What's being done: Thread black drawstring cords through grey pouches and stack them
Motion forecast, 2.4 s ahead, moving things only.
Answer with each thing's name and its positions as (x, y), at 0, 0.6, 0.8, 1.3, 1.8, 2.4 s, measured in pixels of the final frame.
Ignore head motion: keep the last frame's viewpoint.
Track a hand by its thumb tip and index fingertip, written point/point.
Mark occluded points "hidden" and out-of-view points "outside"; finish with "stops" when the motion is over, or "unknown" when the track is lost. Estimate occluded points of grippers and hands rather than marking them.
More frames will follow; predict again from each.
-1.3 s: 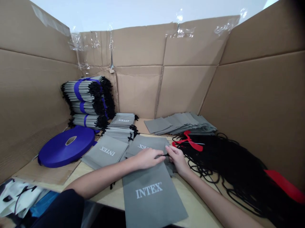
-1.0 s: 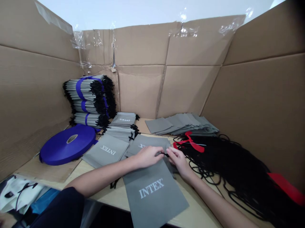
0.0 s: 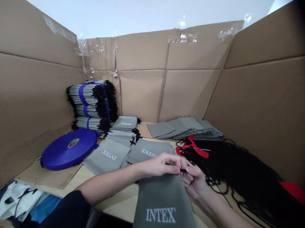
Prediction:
grey INTEX pouch: (162, 208) (163, 196) (118, 172) (110, 154) (133, 161) (134, 156)
left hand: (186, 174)/(175, 173) (150, 164)/(152, 162) (119, 148)/(116, 150) (99, 140)/(102, 133) (117, 175)/(123, 168) (121, 166)/(130, 160)
right hand: (183, 169)/(185, 174) (185, 150)/(187, 160) (188, 144)/(190, 154) (184, 147)/(185, 149) (178, 150)/(178, 154) (179, 150)/(178, 154)

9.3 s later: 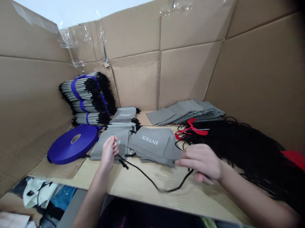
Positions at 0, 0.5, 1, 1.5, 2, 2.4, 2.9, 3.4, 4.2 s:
black drawstring cord: (160, 190) (154, 191) (148, 185) (146, 179) (145, 179) (145, 180) (144, 180) (145, 181) (147, 181)
long metal threading needle: (201, 130) (201, 130) (202, 130) (172, 123) (164, 133) (162, 133) (161, 133) (160, 137) (175, 146)
left hand: (115, 135)/(116, 140) (136, 138)/(138, 143) (158, 142)/(159, 146) (151, 134)/(153, 138) (146, 129)/(149, 130) (145, 128)/(148, 130) (143, 128)/(147, 129) (143, 127)/(145, 132) (156, 137)/(156, 144)
right hand: (195, 174)/(176, 164) (185, 131)/(182, 132) (188, 134)/(185, 130) (192, 128)/(185, 126) (181, 137)/(172, 136) (180, 138)/(172, 135) (177, 138)/(171, 135) (179, 140)/(170, 137) (157, 156)/(152, 146)

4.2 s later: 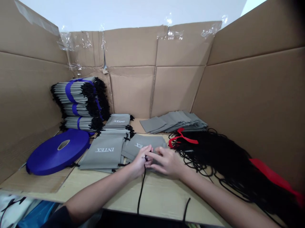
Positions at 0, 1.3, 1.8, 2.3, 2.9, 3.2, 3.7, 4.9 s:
grey INTEX pouch: (142, 145) hidden (145, 148) (145, 143) (148, 142) (147, 143) (145, 145) (144, 145)
black drawstring cord: (142, 190) (174, 192) (175, 192) (176, 192) (174, 192) (174, 192) (171, 187) (170, 185)
long metal threading needle: (169, 154) (187, 152) (189, 154) (190, 156) (189, 157) (190, 160) (187, 155) (189, 160)
right hand: (152, 164)/(147, 153) (162, 157)/(155, 156) (160, 158)/(156, 156) (158, 158)/(153, 152) (158, 155)/(153, 149) (157, 156)/(153, 149) (159, 156)/(160, 154) (158, 154)/(159, 154)

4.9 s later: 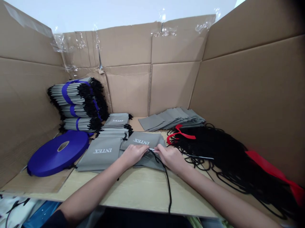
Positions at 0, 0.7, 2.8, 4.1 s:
grey INTEX pouch: (142, 142) (141, 143) (139, 142) (137, 138)
black drawstring cord: (168, 181) (168, 180) (171, 178) (165, 160)
long metal threading needle: (186, 155) (187, 154) (156, 149) hidden
left hand: (146, 150)/(149, 148) (146, 150)/(149, 149) (146, 149)/(149, 148) (123, 129)/(124, 131)
right hand: (156, 150)/(157, 151) (157, 149)/(159, 153) (159, 148)/(160, 148) (179, 137)/(169, 136)

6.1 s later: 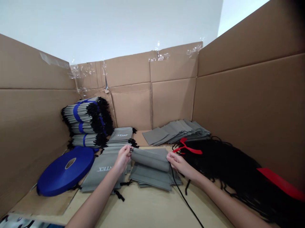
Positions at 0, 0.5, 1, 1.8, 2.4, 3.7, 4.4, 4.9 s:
grey INTEX pouch: (150, 160) (154, 159) (153, 161) (152, 160) (150, 160) (154, 153) (159, 147) (159, 153)
black drawstring cord: (176, 184) (181, 183) (183, 191) (184, 190) (182, 191) (178, 179) (193, 189) (187, 176)
black drawstring cord: (189, 184) (189, 184) (189, 184) (189, 184) (189, 184) (189, 184) (185, 189) (160, 164)
left hand: (131, 145)/(131, 149) (135, 148)/(136, 152) (134, 155)/(135, 150) (134, 153)/(136, 152) (131, 151)/(131, 156) (134, 152)/(137, 155) (185, 188)/(187, 190) (155, 154)/(153, 154)
right hand: (167, 156)/(170, 162) (170, 154)/(174, 160) (169, 157)/(171, 162) (167, 158)/(169, 162) (165, 159)/(166, 163) (169, 153)/(169, 157) (174, 150)/(174, 155) (172, 151)/(173, 156)

